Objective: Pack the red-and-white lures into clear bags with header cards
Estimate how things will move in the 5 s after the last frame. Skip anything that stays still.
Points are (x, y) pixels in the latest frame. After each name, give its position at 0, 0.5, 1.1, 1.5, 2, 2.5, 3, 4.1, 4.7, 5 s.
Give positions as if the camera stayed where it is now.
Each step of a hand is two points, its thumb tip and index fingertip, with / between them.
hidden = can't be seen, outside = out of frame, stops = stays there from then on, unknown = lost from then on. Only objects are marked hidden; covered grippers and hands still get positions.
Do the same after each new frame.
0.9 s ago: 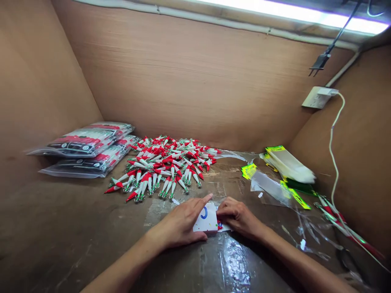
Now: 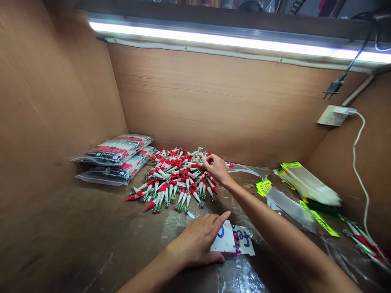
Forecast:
red-and-white lure: (206, 160) (240, 189) (248, 222) (253, 213) (239, 224) (235, 228) hidden hidden hidden hidden
red-and-white lure: hidden hidden hidden hidden hidden hidden hidden (202, 150) (255, 217) (256, 215)
left hand: (224, 266)/(231, 214) (222, 262)/(229, 212) (222, 258)/(230, 211) (222, 255)/(229, 211) (222, 255)/(229, 211) (224, 257)/(230, 211) (223, 258)/(230, 211) (227, 273)/(229, 214) (215, 254)/(221, 210) (215, 251)/(221, 211)
right hand: (205, 162)/(206, 165) (248, 195)/(246, 194) (259, 223)/(257, 223) (266, 212)/(262, 218) (248, 227)/(244, 226) (236, 228)/(231, 227) (234, 230)/(230, 232) (208, 151)/(206, 153) (262, 217)/(256, 218) (263, 211)/(258, 222)

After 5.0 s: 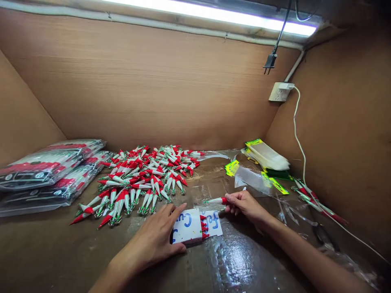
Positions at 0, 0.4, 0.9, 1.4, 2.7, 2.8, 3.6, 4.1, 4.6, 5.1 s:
white cardboard sleeve with blue lettering: (196, 225) (196, 225) (196, 225) (196, 225) (196, 225) (196, 225) (196, 225) (196, 225) (196, 225) (207, 229)
clear bag with yellow header card: (246, 176) (246, 176) (246, 176) (245, 173) (189, 199) (191, 198) (195, 198) (191, 203) (199, 214) (164, 226)
red-and-white lure: (217, 201) (210, 208) (205, 211) (206, 214) (206, 214) (206, 214) hidden hidden hidden hidden
left hand: (182, 248)/(187, 206) (183, 248)/(187, 208) (186, 250)/(192, 211) (194, 248)/(202, 215) (180, 206)/(178, 194) (184, 211)/(183, 198) (188, 210)/(184, 212) (188, 218)/(189, 216) (198, 223)/(200, 216) (171, 236)/(176, 239)
right hand: (225, 194)/(223, 206) (218, 204)/(215, 210) (207, 215)/(204, 213) (233, 185)/(230, 182) (221, 197)/(220, 188) (217, 201)/(214, 192) (220, 203)/(219, 213) (221, 205)/(221, 205) (216, 221)/(214, 214) (230, 240)/(200, 216)

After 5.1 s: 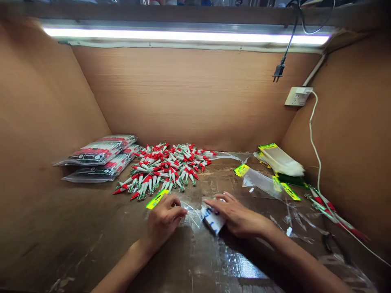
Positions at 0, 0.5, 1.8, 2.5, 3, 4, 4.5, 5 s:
white cardboard sleeve with blue lettering: (213, 217) (233, 207) (247, 241) (233, 242) (227, 241) (222, 249) (217, 244) (217, 248)
clear bag with yellow header card: (177, 205) (175, 211) (191, 213) (183, 224) (182, 221) (178, 223) (182, 225) (185, 221)
left hand: (182, 212)/(185, 215) (188, 223)/(188, 228) (200, 226)/(198, 226) (201, 249)/(203, 242) (201, 249)/(208, 232) (210, 244)/(218, 228) (214, 252)/(221, 235) (208, 279)/(212, 231)
right hand: (231, 226)/(207, 201) (227, 231)/(229, 226) (265, 263)/(247, 222) (252, 264)/(232, 221) (247, 263)/(224, 220) (234, 270)/(222, 222) (228, 269)/(220, 221) (223, 275)/(216, 228)

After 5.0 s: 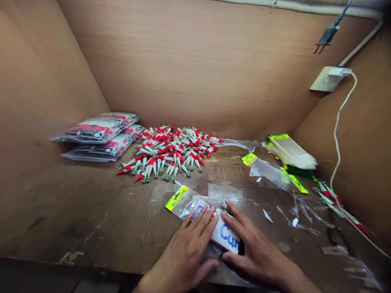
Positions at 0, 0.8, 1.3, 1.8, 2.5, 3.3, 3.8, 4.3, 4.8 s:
white cardboard sleeve with blue lettering: (224, 233) (224, 228) (225, 216) (189, 164) (193, 159) (245, 155) (255, 173) stops
clear bag with yellow header card: (192, 206) (192, 200) (192, 192) (193, 185) (196, 184) (206, 212) (214, 195) (220, 190) (218, 191)
left hand: (215, 261)/(221, 218) (222, 259)/(229, 205) (225, 240)/(232, 199) (178, 159)/(191, 146) (176, 141)/(202, 147) (199, 165)/(217, 166) (200, 151)/(218, 152) (220, 182)/(218, 185) (220, 185)/(217, 183)
right hand: (229, 257)/(223, 214) (234, 254)/(230, 210) (237, 235)/(239, 188) (251, 184)/(258, 166) (250, 186)/(254, 168) (248, 142)/(248, 138) (219, 194)/(217, 195) (224, 185)/(225, 188) (226, 188)/(226, 188)

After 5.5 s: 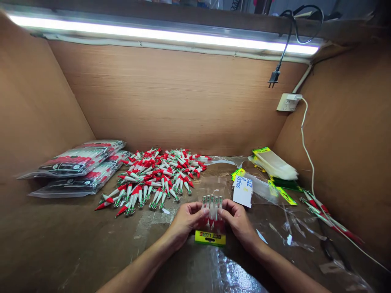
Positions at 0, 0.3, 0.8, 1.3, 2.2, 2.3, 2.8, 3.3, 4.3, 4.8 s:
clear bag with yellow header card: (211, 219) (210, 218) (208, 221) (210, 224) (211, 224) (212, 224) (210, 220) (212, 235) (213, 253) (208, 250)
left hand: (209, 210)/(210, 212) (208, 206)/(207, 211) (209, 209)/(209, 210) (216, 220)/(213, 216) (217, 221)/(214, 217) (216, 220)/(213, 217) (215, 219)/(214, 213) (213, 207)/(216, 209) (213, 211)/(215, 216) (212, 212)/(215, 206)
right hand: (217, 209)/(219, 213) (217, 208)/(218, 212) (216, 211)/(216, 213) (220, 218)/(217, 214) (217, 212)/(214, 204) (217, 212)/(214, 208) (216, 213)/(214, 208) (219, 206)/(219, 212) (207, 209)/(203, 207) (219, 192)/(217, 193)

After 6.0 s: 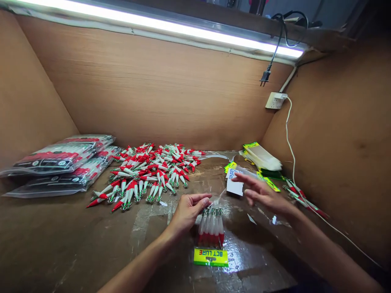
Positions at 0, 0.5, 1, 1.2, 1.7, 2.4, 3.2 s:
clear bag with yellow header card: (211, 230) (210, 234) (214, 229) (214, 230) (207, 238) (209, 239) (209, 250)
left hand: (211, 199)/(212, 196) (212, 201)/(213, 197) (214, 198)/(214, 196) (214, 198)/(214, 195) (208, 222)/(208, 203) (205, 212)/(205, 208) (204, 226)/(205, 227)
right hand: (245, 190)/(235, 177) (230, 198)/(227, 200) (301, 202)/(296, 184) (232, 207)/(226, 194) (214, 215)/(214, 210) (214, 210)/(213, 213) (220, 230)/(211, 227)

